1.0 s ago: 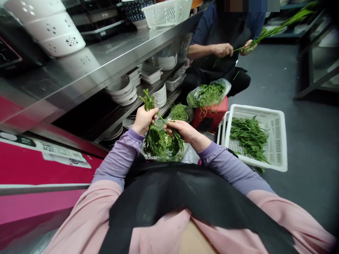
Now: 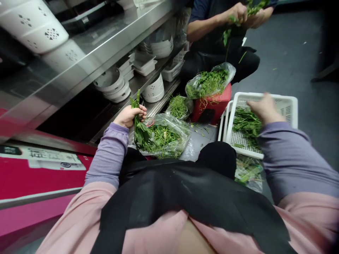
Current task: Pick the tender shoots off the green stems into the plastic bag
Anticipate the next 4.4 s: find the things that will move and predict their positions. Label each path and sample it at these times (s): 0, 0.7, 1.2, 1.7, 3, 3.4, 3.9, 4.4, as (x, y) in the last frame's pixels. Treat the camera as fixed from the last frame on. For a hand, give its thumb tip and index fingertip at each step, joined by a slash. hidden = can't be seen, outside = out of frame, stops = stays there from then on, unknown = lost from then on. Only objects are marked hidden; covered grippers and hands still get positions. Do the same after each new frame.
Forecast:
bunch of leafy green stems: (139, 126) (152, 130) (134, 127) (141, 122) (104, 110) (110, 111) (105, 110) (115, 112)
left hand: (145, 114)/(145, 111) (152, 115)/(154, 113) (137, 115)/(137, 115) (150, 104)/(150, 106) (95, 80)/(99, 87) (98, 82)/(101, 88) (96, 83)/(98, 89) (109, 85)/(111, 94)

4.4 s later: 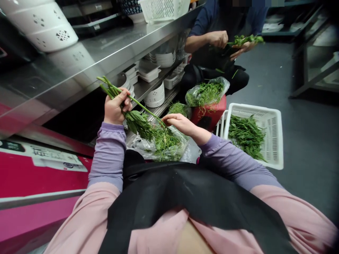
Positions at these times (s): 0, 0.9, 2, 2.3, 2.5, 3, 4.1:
bunch of leafy green stems: (129, 113) (147, 124) (156, 130) (150, 127) (145, 123) (149, 123) (122, 117)
left hand: (127, 87)/(127, 95) (155, 107)/(154, 109) (162, 112)/(162, 114) (160, 111)/(161, 111) (158, 105)/(158, 106) (160, 101)/(159, 103) (116, 86)/(117, 91)
right hand: (167, 122)/(161, 124) (162, 122)/(163, 126) (160, 129)/(163, 129) (168, 126)/(169, 126) (170, 126)/(166, 124) (162, 124)/(164, 127) (166, 126)/(163, 129)

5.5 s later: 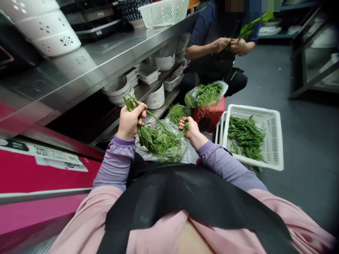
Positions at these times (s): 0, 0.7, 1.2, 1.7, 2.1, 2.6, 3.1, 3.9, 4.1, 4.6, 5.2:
bunch of leafy green stems: (142, 127) (158, 135) (156, 132) (159, 131) (153, 128) (154, 126) (154, 129) (129, 116) (133, 119) (130, 109) (121, 100)
handful of tender green shoots: (183, 131) hidden hidden hidden (185, 129) (180, 118) (168, 123) (176, 128) (176, 129) (194, 115) (202, 125)
left hand: (148, 104)/(146, 108) (166, 118)/(164, 120) (162, 116)/(164, 118) (166, 117)/(165, 119) (164, 115)/(163, 116) (165, 110)/(163, 112) (164, 112)/(163, 115) (132, 89)/(133, 93) (138, 95)/(137, 97) (140, 85)/(140, 87) (132, 73)/(134, 74)
right hand: (180, 117)/(184, 121) (174, 122)/(178, 124) (162, 131)/(161, 130) (165, 127)/(166, 127) (170, 124)/(171, 124) (170, 121)/(171, 121) (165, 125)/(165, 127) (164, 124)/(161, 121) (163, 122)/(163, 121) (180, 112)/(180, 110) (191, 119)/(185, 120)

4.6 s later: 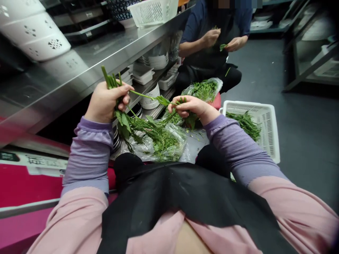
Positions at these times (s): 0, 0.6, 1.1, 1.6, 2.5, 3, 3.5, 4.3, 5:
bunch of leafy green stems: (122, 113) (112, 105) (115, 111) (120, 116) (149, 132) (140, 127) (140, 124) (149, 130) (118, 113)
handful of tender green shoots: (188, 115) (196, 125) (185, 129) (176, 133) (177, 136) (182, 139) (166, 122) (166, 120) (171, 124)
left hand: (130, 88)/(131, 90) (121, 77)/(123, 78) (125, 82)/(124, 86) (129, 90)/(129, 93) (160, 115)/(156, 118) (143, 100)/(142, 103) (143, 97)/(142, 100) (151, 105)/(150, 108) (105, 82)/(110, 83)
right hand: (174, 113)/(173, 111) (184, 120)/(179, 121) (175, 123)/(176, 125) (161, 122)/(159, 126) (162, 126)/(164, 128) (170, 134)/(171, 134) (160, 127)/(159, 126) (160, 121)/(160, 123) (163, 125)/(161, 125)

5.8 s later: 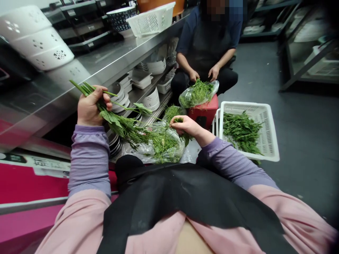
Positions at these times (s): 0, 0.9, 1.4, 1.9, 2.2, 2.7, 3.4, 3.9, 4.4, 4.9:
bunch of leafy green stems: (112, 116) (128, 115) (121, 113) (119, 113) (117, 111) (127, 116) (136, 129) (144, 127) (149, 130) (137, 127)
handful of tender green shoots: (182, 131) (196, 121) (192, 122) (187, 122) (178, 125) (172, 128) (216, 117) (182, 124) (176, 123) (184, 129)
left hand: (103, 84)/(105, 91) (128, 87)/(128, 91) (118, 82)/(119, 87) (109, 78)/(113, 84) (106, 77)/(111, 81) (121, 83)/(123, 88) (140, 106)/(138, 109) (146, 105)/(149, 109) (158, 112)/(159, 114) (145, 103)/(145, 107)
right hand: (170, 126)/(171, 126) (196, 101)/(193, 109) (184, 113)/(185, 111) (179, 119)/(179, 116) (175, 125)/(173, 121) (162, 131)/(160, 131) (219, 111)/(218, 110) (172, 120)/(172, 119) (161, 121)/(164, 123) (170, 125)/(167, 128)

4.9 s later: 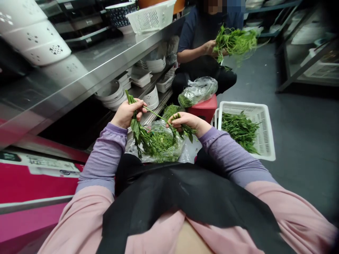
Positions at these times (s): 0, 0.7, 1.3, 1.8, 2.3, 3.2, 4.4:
bunch of leafy green stems: (137, 126) (110, 118) (98, 119) (113, 119) (112, 120) (127, 128) (150, 130)
handful of tender green shoots: (184, 128) (183, 123) (176, 129) (162, 119) (170, 129) (177, 129) (164, 130)
left hand: (146, 101)/(145, 105) (104, 83)/(109, 91) (79, 84)/(85, 89) (103, 85)/(106, 94) (107, 88)/(109, 96) (131, 100)/(131, 107) (152, 104)/(152, 112)
right hand: (171, 124)/(167, 127) (182, 121)/(182, 123) (175, 129)/(177, 126) (156, 120)/(157, 118) (165, 125)/(167, 126) (173, 115)/(173, 121) (152, 128)/(154, 129)

